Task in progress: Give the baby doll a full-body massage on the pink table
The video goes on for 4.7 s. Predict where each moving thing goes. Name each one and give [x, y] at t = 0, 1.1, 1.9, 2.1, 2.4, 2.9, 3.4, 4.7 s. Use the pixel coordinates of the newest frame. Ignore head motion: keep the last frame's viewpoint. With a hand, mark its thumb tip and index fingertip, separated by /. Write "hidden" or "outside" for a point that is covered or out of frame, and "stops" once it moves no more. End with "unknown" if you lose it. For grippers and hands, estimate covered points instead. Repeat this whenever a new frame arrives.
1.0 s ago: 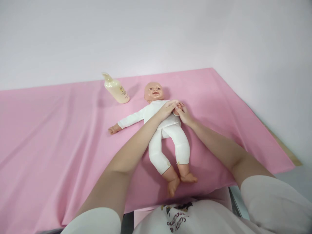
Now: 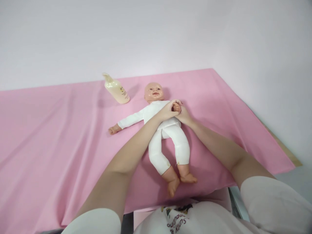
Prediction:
left hand: [179, 113]/[181, 107] [184, 113]/[181, 108] [184, 110]/[182, 108] [185, 112]/[183, 107] [184, 111]/[183, 105] [180, 111]/[182, 106] [181, 105]/[182, 107] [184, 114]/[181, 109]
right hand: [168, 112]/[169, 108] [168, 112]/[168, 109] [173, 104]/[171, 106] [169, 110]/[169, 107] stops

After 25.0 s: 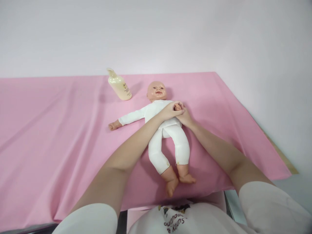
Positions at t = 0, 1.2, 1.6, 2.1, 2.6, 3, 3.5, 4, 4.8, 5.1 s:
left hand: [184, 112]/[182, 110] [185, 112]/[182, 109] [186, 109]/[183, 108] [185, 105]/[182, 109] [187, 112]/[183, 109] [183, 102]/[182, 110] [186, 115]/[183, 110] [182, 101]/[183, 110] [187, 112]/[183, 109] [182, 100]/[182, 111]

